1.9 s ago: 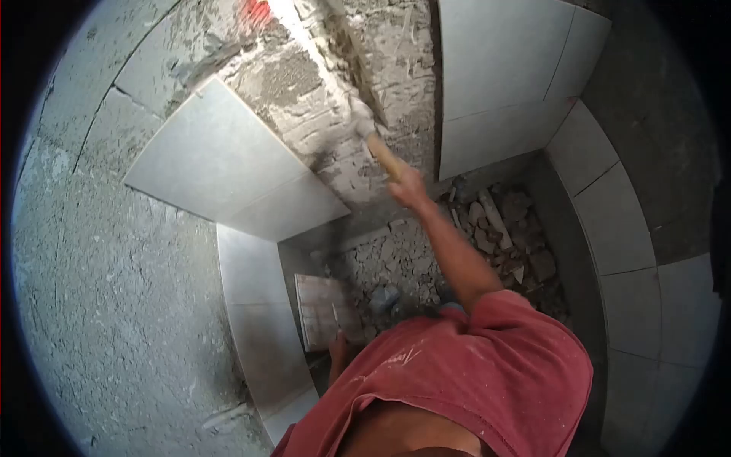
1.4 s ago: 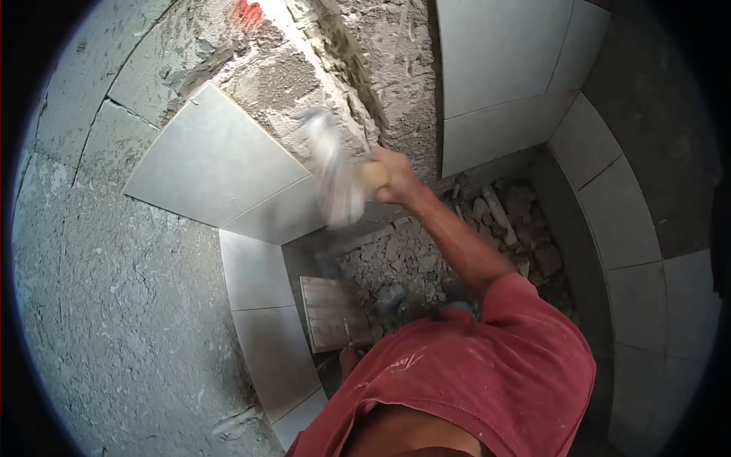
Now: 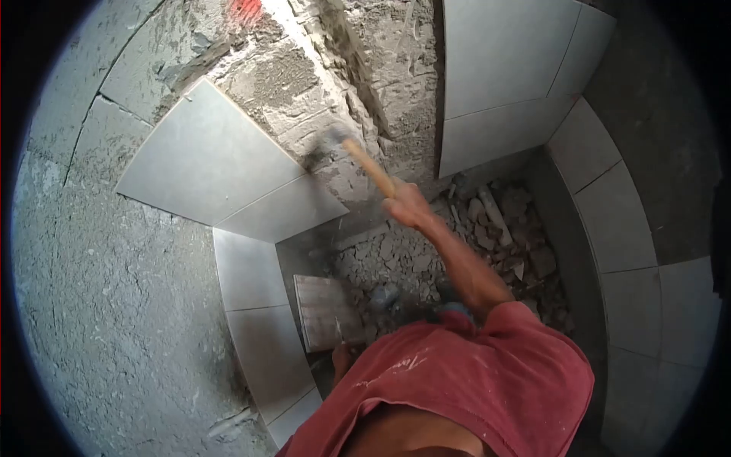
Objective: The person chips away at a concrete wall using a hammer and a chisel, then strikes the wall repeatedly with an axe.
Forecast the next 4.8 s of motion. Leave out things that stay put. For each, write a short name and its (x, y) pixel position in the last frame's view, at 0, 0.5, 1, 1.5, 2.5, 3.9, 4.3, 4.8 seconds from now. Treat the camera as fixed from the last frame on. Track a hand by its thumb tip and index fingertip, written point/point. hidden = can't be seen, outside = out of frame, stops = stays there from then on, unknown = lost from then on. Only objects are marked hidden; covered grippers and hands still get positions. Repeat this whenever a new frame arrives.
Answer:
wooden-handled chipping hammer: (365, 163) (387, 174) (395, 175) (400, 176) (400, 168) (419, 106) (405, 109) (426, 117)
thin metal chisel: (339, 331) (338, 326) (342, 319) (341, 319) (352, 320) (402, 359) (437, 360) (407, 352)
left hand: (349, 345)/(349, 351) (349, 340)/(352, 346) (345, 333)/(351, 340) (351, 338)/(357, 343) (359, 335)/(364, 340) (416, 359)/(424, 361) (450, 357)/(452, 360) (420, 353)/(429, 351)
right hand: (386, 201)/(385, 184) (404, 206)/(404, 195) (409, 198)/(411, 194) (406, 207)/(406, 204) (410, 201)/(414, 198) (423, 144)/(420, 139) stops

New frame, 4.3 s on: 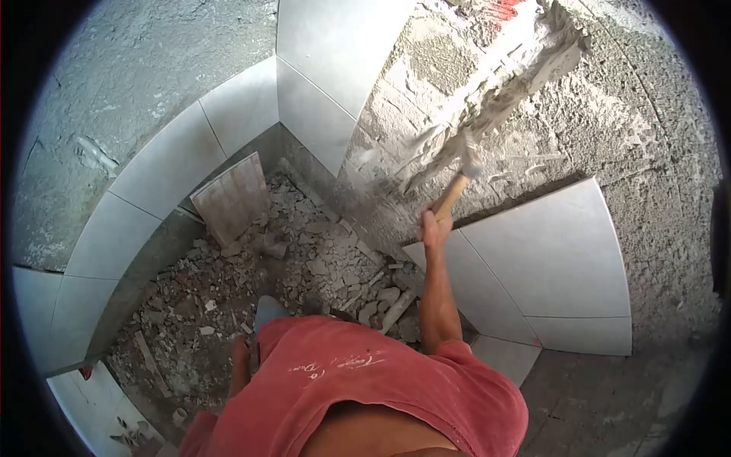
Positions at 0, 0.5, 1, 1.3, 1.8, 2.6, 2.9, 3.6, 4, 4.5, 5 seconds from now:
wooden-handled chipping hammer: (456, 189) (456, 210) (451, 223) (462, 218) (489, 222) (434, 210) (419, 204) (470, 191) (400, 202) (366, 243) (448, 208)
thin metal chisel: (236, 323) (230, 290) (235, 310) (234, 303) (236, 306) (238, 311) (239, 310) (233, 313) (230, 306) (232, 315) (233, 316)
left hand: (245, 334)/(244, 337) (235, 303)/(240, 311) (244, 327)/(247, 332) (242, 316)/(248, 327) (240, 318)/(247, 326) (242, 324)/(248, 333) (244, 325)/(249, 334) (237, 327)/(244, 332) (237, 323)/(243, 328) (236, 329)/(240, 333) (237, 332)/(244, 338)
right hand: (424, 211)/(427, 209) (425, 216)/(429, 214) (429, 219)/(432, 216) (435, 228)/(437, 224) (442, 218)/(445, 213) (417, 232)/(420, 230) (411, 236)/(413, 235) (428, 212)/(429, 212) (392, 238)/(394, 236) (376, 265)/(380, 266) (421, 220)/(425, 215)

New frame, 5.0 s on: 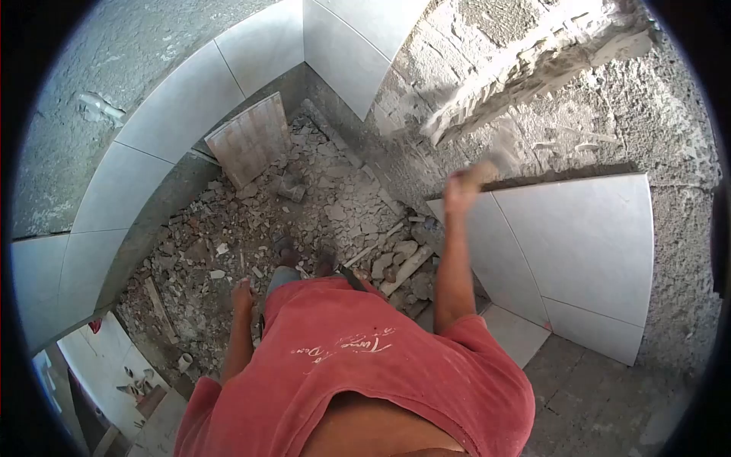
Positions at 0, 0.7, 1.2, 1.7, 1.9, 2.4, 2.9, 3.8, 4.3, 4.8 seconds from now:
wooden-handled chipping hammer: (485, 169) (445, 162) (427, 169) (428, 171) (499, 141) (493, 138) (406, 179) (487, 175) (461, 168) (459, 171)
thin metal chisel: (242, 264) (243, 266) (243, 262) (245, 265) (243, 274) (238, 273) (230, 273) (243, 237) hidden hidden
left hand: (245, 280)/(252, 287) (245, 279)/(251, 287) (247, 277)/(250, 282) (249, 285)/(255, 292) (246, 287)/(251, 294) (242, 287)/(248, 294) (236, 287)/(242, 292) (245, 254)/(249, 262) outside unknown
right hand: (454, 177)/(459, 172) (423, 186)/(424, 187) (413, 194)/(416, 196) (416, 205)/(417, 207) (460, 172)/(462, 173) (454, 172)/(455, 170) (397, 212)/(401, 213) (456, 176)/(460, 178) (420, 170)/(422, 175) unknown

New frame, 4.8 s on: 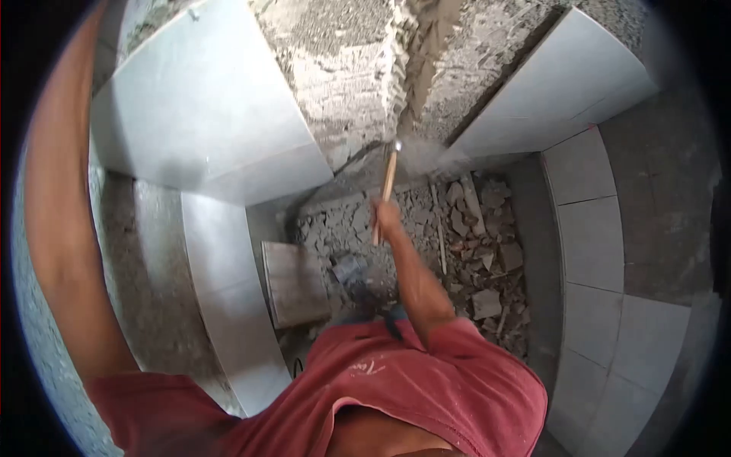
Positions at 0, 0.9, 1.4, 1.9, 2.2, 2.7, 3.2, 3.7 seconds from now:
wooden-handled chipping hammer: (470, 152) (484, 167) (451, 147) (434, 151) (394, 156) (391, 156) (384, 170) (387, 170)

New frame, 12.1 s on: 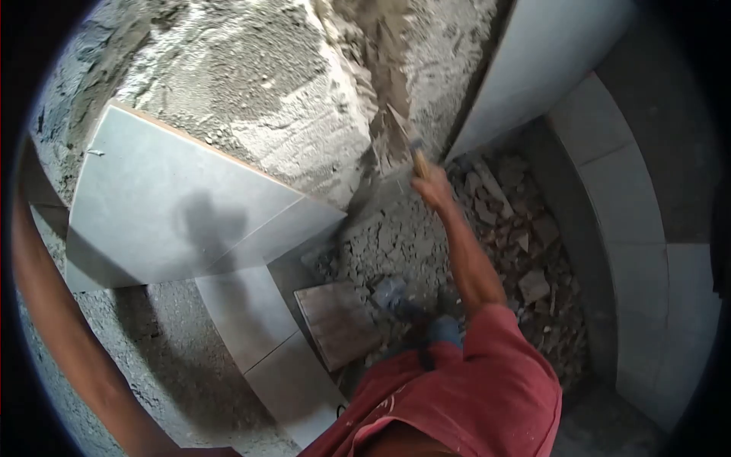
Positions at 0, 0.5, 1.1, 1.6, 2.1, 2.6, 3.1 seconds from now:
wooden-handled chipping hammer: (419, 160) (414, 138) (408, 109) (427, 126) (428, 110) (403, 69) (399, 62)
thin metal chisel: hidden hidden hidden (197, 389) (366, 372) (339, 361) (352, 363)
right hand: (411, 175)/(415, 172) (418, 158)/(419, 148) (422, 139)/(419, 127) (410, 140)/(407, 127) (410, 134)/(413, 131) (398, 122)/(399, 114) (400, 110)/(397, 94)

